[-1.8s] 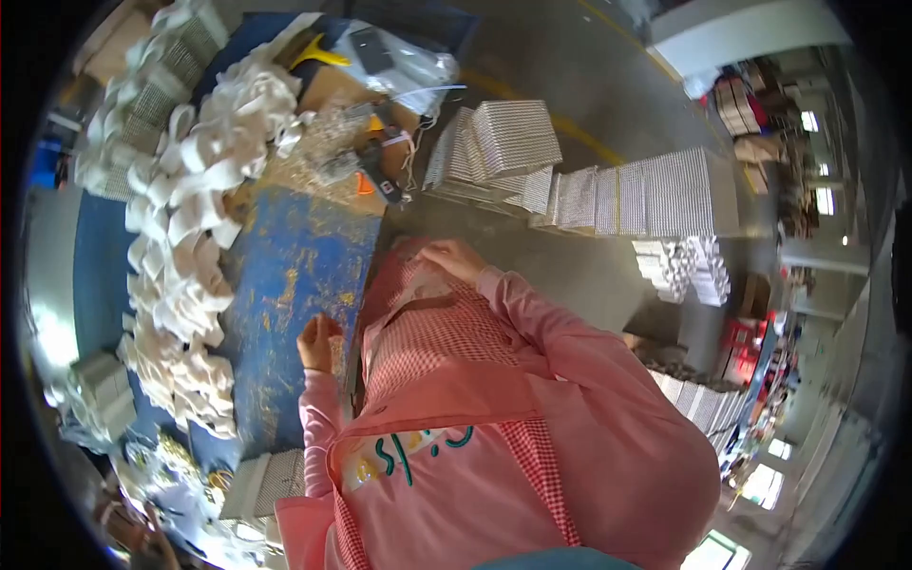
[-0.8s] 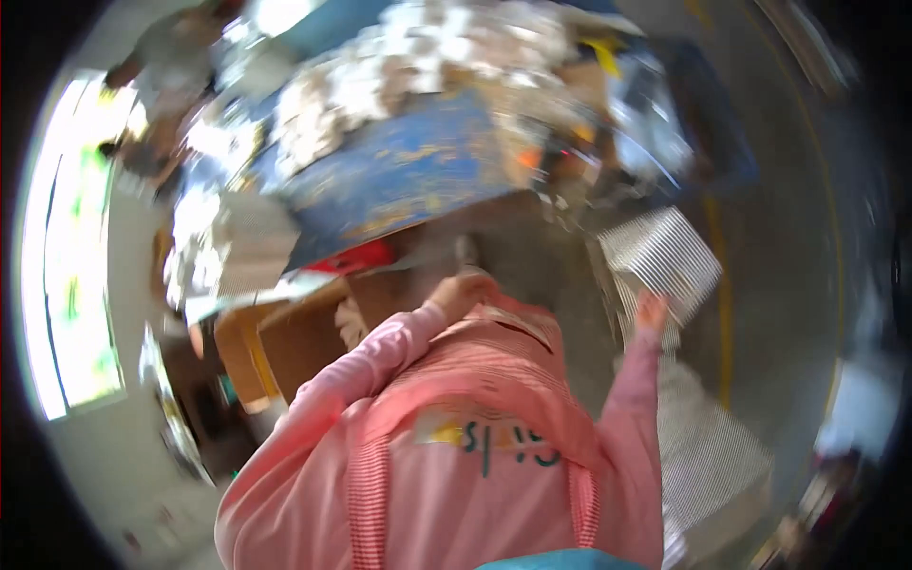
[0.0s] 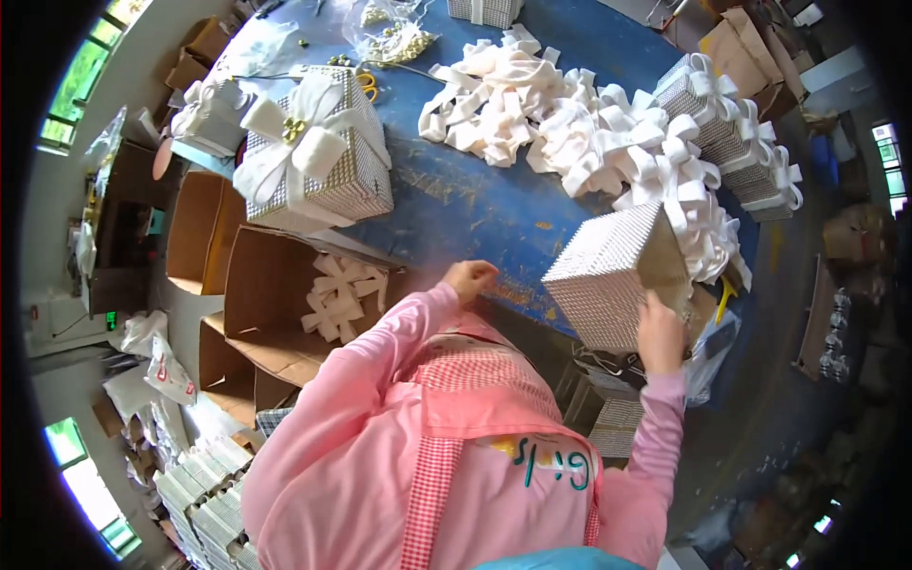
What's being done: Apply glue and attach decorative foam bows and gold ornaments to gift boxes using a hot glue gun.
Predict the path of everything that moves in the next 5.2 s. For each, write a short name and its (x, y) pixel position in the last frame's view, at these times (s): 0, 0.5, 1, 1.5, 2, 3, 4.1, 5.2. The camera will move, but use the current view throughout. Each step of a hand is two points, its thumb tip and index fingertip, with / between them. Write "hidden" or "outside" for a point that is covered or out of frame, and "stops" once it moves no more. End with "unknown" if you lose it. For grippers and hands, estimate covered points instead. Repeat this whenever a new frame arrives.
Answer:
silver studded open box: (616, 278) (582, 248) (579, 234) stops
white foam ribbon strip: hidden hidden (548, 155) (513, 82) (453, 168) (497, 203) (439, 229) (475, 228)
hot glue gun with long glue stick: (675, 349) (675, 349) (675, 349) (675, 349) (675, 349) (675, 349) (688, 350) (631, 277)
left hand: (492, 276)/(495, 272) (459, 198)/(468, 196) (549, 173)/(549, 168) (491, 65)/(494, 62) (468, 133)/(482, 122) (450, 153)/(453, 149) (377, 183)/(379, 161) (489, 251)/(508, 247)
right hand: (646, 305)/(649, 307) (552, 288)/(556, 287) (612, 316)/(614, 307) (618, 320)/(619, 311) (558, 165)/(558, 144) (533, 247)/(537, 241) (688, 344)/(686, 354) (625, 289)/(613, 302)

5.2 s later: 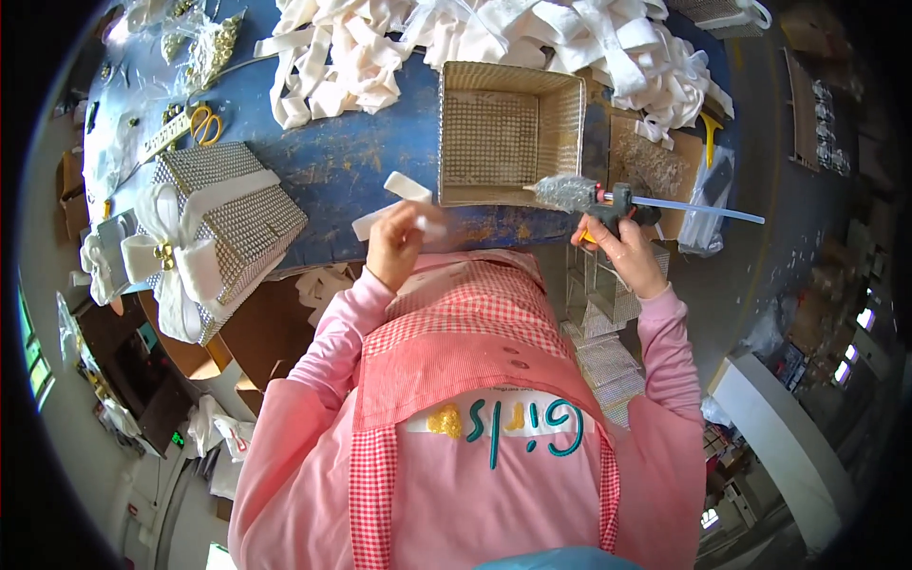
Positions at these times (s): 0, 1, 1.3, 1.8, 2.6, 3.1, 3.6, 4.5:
white foam ribbon strip: (388, 217) (405, 210) (403, 207) (417, 207) (445, 207) (449, 222) (414, 209) (405, 238)
hot glue gun with long glue stick: (596, 199) (579, 189) (581, 188) (564, 182) (548, 198) (534, 173) (511, 155) (658, 157)
left hand: (418, 230)/(434, 218) (481, 254)/(479, 248) (477, 250)/(480, 238) unknown
right hand: (592, 220)/(583, 229) (583, 208)/(604, 224) (584, 208)/(603, 223) (572, 201)/(589, 216) (527, 238)/(531, 222) (530, 203)/(541, 191) (523, 179)/(525, 161) (623, 168)/(634, 160)

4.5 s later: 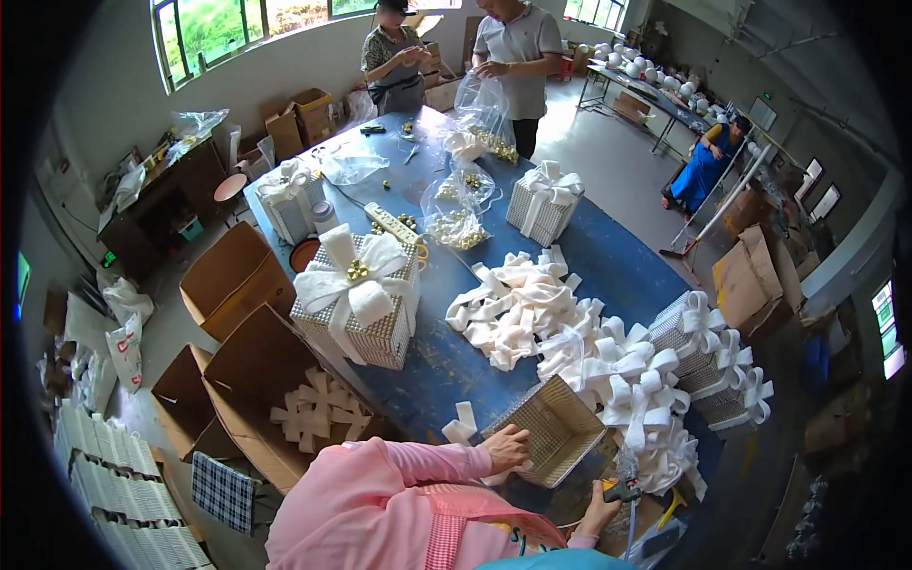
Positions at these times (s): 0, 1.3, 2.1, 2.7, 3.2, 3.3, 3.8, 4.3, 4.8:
hot glue gun with long glue stick: (624, 480) (622, 475) (624, 467) (637, 452) (625, 461) stops
left hand: (521, 464)/(521, 456) (523, 467)/(522, 463) (522, 467)/(521, 462) (532, 435)/(528, 432) (533, 460)/(526, 454) (535, 456)/(530, 452) (531, 451)/(531, 448) (526, 463)/(531, 458) (353, 269)/(347, 257)
right hand: (598, 481)/(608, 482) (597, 476)/(605, 472) (598, 466)/(606, 463) (611, 453)/(615, 449) (601, 463)/(610, 458) (600, 463)/(608, 459) (606, 461)/(608, 458) (600, 466)/(603, 461) (599, 464)/(604, 458)

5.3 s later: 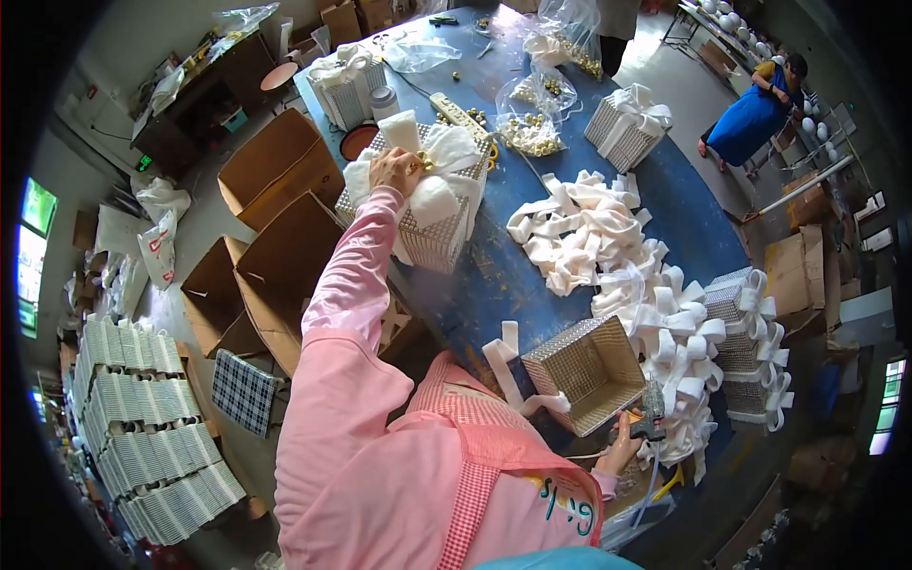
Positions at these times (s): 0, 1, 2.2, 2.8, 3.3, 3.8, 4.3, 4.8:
left hand: (421, 169)/(418, 164) (418, 204)/(422, 180) (411, 169)/(408, 162) (407, 162)/(403, 161) (434, 158)/(422, 140) (429, 162)/(419, 146) (415, 141)/(404, 121) (541, 310)/(566, 294)

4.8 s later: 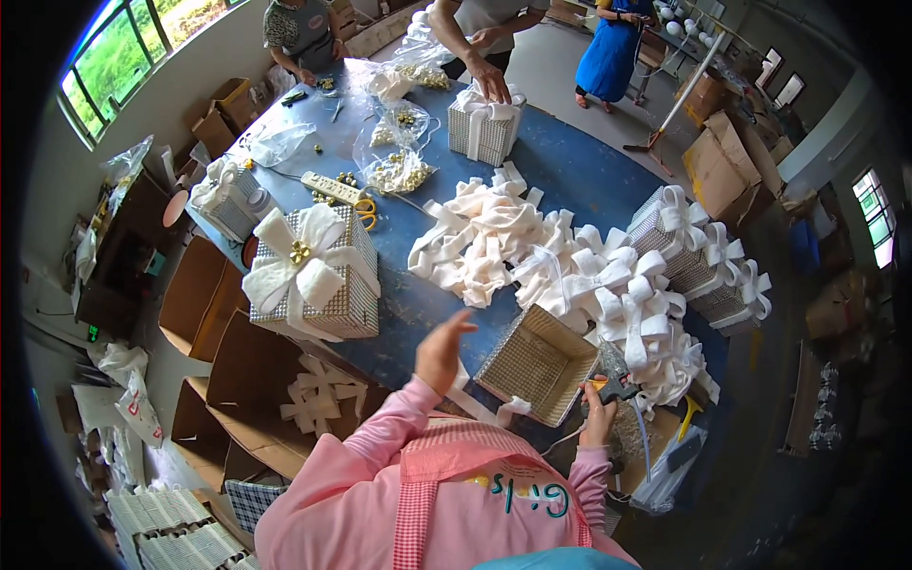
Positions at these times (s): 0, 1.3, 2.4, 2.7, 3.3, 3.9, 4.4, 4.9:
silver studded open box: (537, 365) (537, 365) (537, 365) (537, 365) (537, 365) (533, 367) (527, 394) (546, 392)
white foam ribbon strip: (475, 406) (475, 406) (475, 406) (475, 406) (475, 406) (483, 414) (479, 405) (518, 383)
hot glue gun with long glue stick: (616, 376) (653, 454) hidden hidden hidden (649, 441) stops
left hand: (451, 337)/(465, 313) (453, 321)/(464, 312) (462, 181)/(468, 169) (485, 215)/(494, 198) (483, 302)/(501, 287) (510, 415)/(520, 402) (537, 381)/(530, 374) (545, 362)/(547, 356)
right hand: (592, 384)/(593, 379) (640, 453)/(633, 458) (473, 163)/(472, 157) (489, 198)/(486, 192) (637, 370)/(641, 363) (579, 453)/(578, 450) (597, 456)/(595, 452) (589, 463)/(586, 459)

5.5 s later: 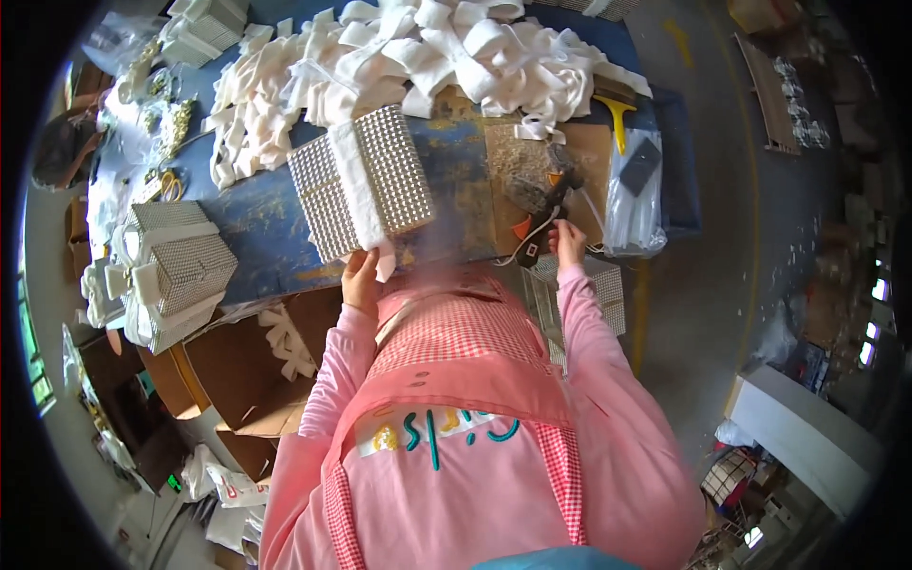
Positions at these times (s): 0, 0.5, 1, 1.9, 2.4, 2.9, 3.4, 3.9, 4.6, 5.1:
white foam ribbon strip: (359, 188) (385, 194) (385, 198) (286, 86) (288, 76) (287, 76) (298, 82) (390, 216) (411, 179) (397, 195)
hot glue gun with long glue stick: (564, 171) (562, 167) (551, 175) (313, 108) (327, 104) (327, 122) (347, 128) (393, 166) stops
left hand: (373, 251)/(374, 246) (390, 273)/(398, 272) (374, 289)/(389, 287) (204, 85)/(242, 71) (202, 73)/(244, 65) (196, 67)/(241, 70) (202, 87)/(247, 83) (334, 324)/(361, 321) (406, 285)/(401, 283) (372, 166)/(360, 130)
right hand: (563, 220)/(555, 223) (566, 177)/(569, 186) (562, 193)/(563, 186) (381, 128)/(393, 114) (387, 120)/(407, 108) (387, 129)/(400, 119) (394, 135)/(416, 126) (429, 178)/(443, 165) (431, 185)/(448, 172) (430, 188)/(446, 176)

